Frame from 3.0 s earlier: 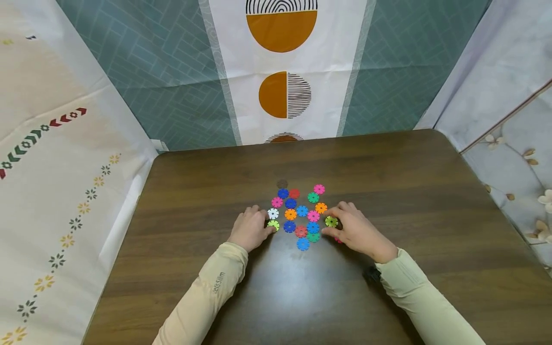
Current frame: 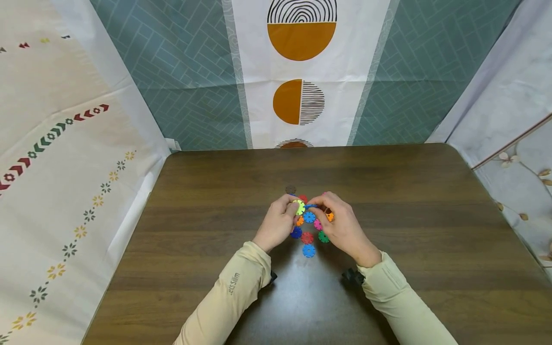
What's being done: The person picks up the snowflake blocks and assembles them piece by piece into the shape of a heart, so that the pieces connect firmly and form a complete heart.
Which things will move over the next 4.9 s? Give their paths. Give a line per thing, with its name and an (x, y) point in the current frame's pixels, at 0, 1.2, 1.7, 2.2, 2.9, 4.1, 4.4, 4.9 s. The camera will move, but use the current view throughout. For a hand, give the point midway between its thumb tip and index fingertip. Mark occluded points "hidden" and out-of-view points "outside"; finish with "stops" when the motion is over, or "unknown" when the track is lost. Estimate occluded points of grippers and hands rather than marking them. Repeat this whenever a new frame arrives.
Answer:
lime yellow snowflake block: (299, 207) (303, 207) (294, 201) (293, 197) (301, 202) (307, 206) stops
light blue snowflake block: (310, 206) (310, 203) (294, 191) (287, 186) (296, 191) (302, 194) stops
lime yellow snowflake block: (339, 229) (339, 229) (339, 229) (339, 228) (322, 204) (318, 202) stops
right hand: (307, 211) (309, 207) (328, 211) (335, 230) (320, 208) (316, 204) stops

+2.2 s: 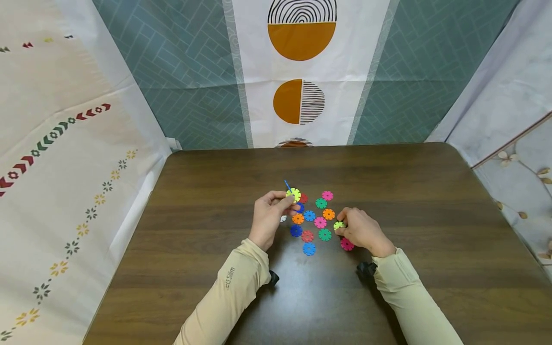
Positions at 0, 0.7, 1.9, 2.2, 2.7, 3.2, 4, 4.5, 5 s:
lime yellow snowflake block: (293, 196) (301, 201) (307, 205) (308, 207) (305, 204) (303, 211) (297, 205) stops
light blue snowflake block: (287, 185) (296, 190) (302, 193) (303, 195) (300, 194) (295, 201) (289, 203) (288, 205) (290, 210)
lime yellow snowflake block: (339, 226) (322, 203) (318, 201) (318, 203) (315, 201) (312, 205) (305, 200) stops
pink snowflake block: (347, 244) (347, 244) (347, 244) (347, 244) (347, 244) (347, 244) (345, 242) (346, 239) (338, 211)
left hand: (290, 197) (297, 202) (304, 206) (305, 208) (301, 203) (304, 202) (301, 203) (303, 202) (307, 204)
right hand: (335, 228) (320, 207) (316, 203) (315, 203) (312, 203) (314, 200) (340, 242) (340, 243) (329, 215)

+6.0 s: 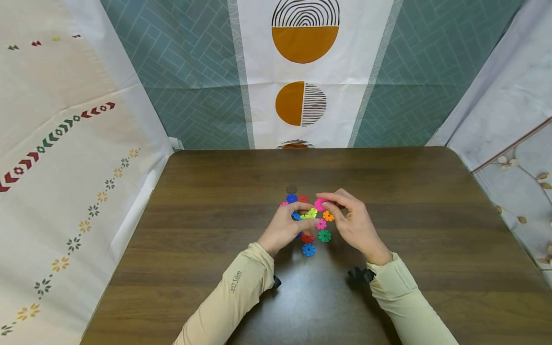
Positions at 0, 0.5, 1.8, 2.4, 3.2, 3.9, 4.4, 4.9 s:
lime yellow snowflake block: (304, 217) (303, 217) (294, 207) (289, 205) (282, 190) (283, 191) (287, 193) (291, 197)
light blue snowflake block: (297, 217) (296, 216) (293, 200) (290, 197) (292, 184) (297, 190) (299, 196) (303, 200)
lime yellow snowflake block: (312, 213) (311, 214) (304, 206) (299, 205) (290, 202) (288, 203) (290, 205) (293, 209)
pink snowflake block: (320, 205) (316, 206) (315, 204) (310, 206) (296, 207) (291, 212) (291, 215) (294, 220)
green snowflake block: (324, 236) (324, 236) (324, 236) (324, 236) (324, 236) (324, 232) (319, 203) (315, 201)
left hand: (316, 214) (314, 214) (308, 203) (303, 200) (292, 191) (291, 196) (295, 191) (299, 196)
right hand: (318, 202) (314, 204) (314, 203) (312, 207) (313, 224) (321, 235) (316, 202) (312, 200)

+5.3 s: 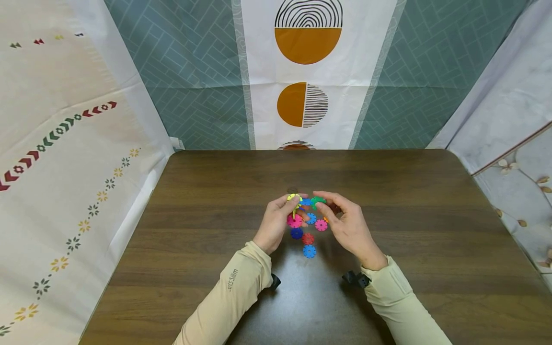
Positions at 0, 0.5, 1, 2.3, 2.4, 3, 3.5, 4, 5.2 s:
lime yellow snowflake block: (294, 198) (296, 199) (295, 199) (298, 202) (298, 202) (298, 199) (301, 205) (298, 221) (286, 205)
light blue snowflake block: (305, 202) (307, 203) (306, 203) (311, 205) (311, 205) (311, 202) (311, 202) (304, 212) (291, 198)
lime yellow snowflake block: (294, 212) (297, 213) (297, 213) hidden hidden (301, 213) (305, 217) (300, 228) (297, 211)
pink snowflake block: (295, 220) (297, 222) (297, 222) (301, 223) (301, 223) (303, 221) (308, 225) (305, 235) (309, 214)
green snowflake block: (317, 202) (318, 204) (318, 203) (320, 203) (320, 203) (322, 200) (321, 199) (312, 205) (292, 190)
right hand: (314, 201) (313, 201) (313, 201) (313, 204) (313, 204) (316, 198) (320, 197) (313, 201) (319, 225)

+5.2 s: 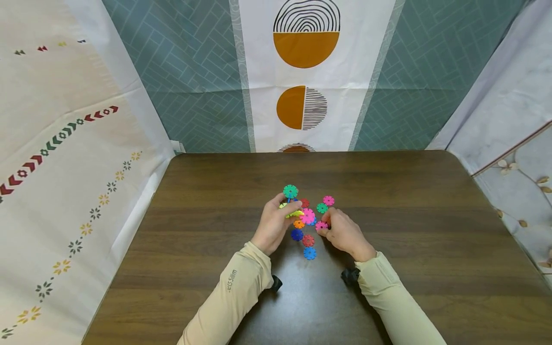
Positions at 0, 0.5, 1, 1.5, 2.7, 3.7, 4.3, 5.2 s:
lime yellow snowflake block: (285, 207) (286, 211) (289, 212) (292, 216) (295, 218) (301, 228) stops
light blue snowflake block: (290, 200) (280, 199) (282, 199) hidden hidden (292, 232) stops
pink snowflake block: (308, 216) (303, 202) (305, 199) (307, 200) (307, 200) (301, 207) stops
green snowflake block: (291, 192) (277, 189) (278, 190) (277, 198) (278, 201) (282, 233) stops
pink snowflake block: (322, 226) (320, 208) (314, 209) (316, 207) (316, 206) (309, 205) stops
orange snowflake block: (330, 219) (330, 219) (330, 219) (330, 219) (330, 219) (330, 219) (333, 219) (327, 204)
right hand: (319, 227) (316, 213) (311, 215) (313, 213) (312, 211) (322, 216) (329, 221) (322, 201)

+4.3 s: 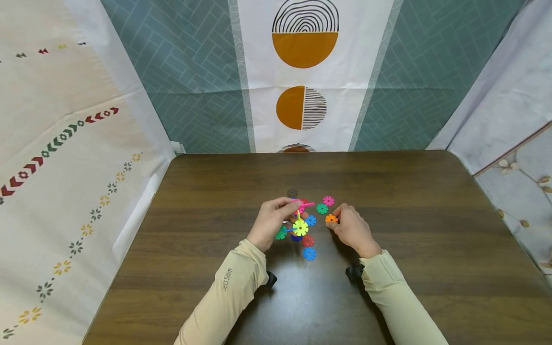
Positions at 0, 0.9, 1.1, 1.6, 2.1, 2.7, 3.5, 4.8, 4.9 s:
orange snowflake block: (331, 219) (323, 204) (324, 204) (323, 202) (321, 203) (321, 205) (318, 205) (307, 203) (306, 204)
right hand: (329, 221) (321, 202) (322, 202) (322, 200) (320, 200) (320, 204) (317, 205) (306, 245) (306, 245)

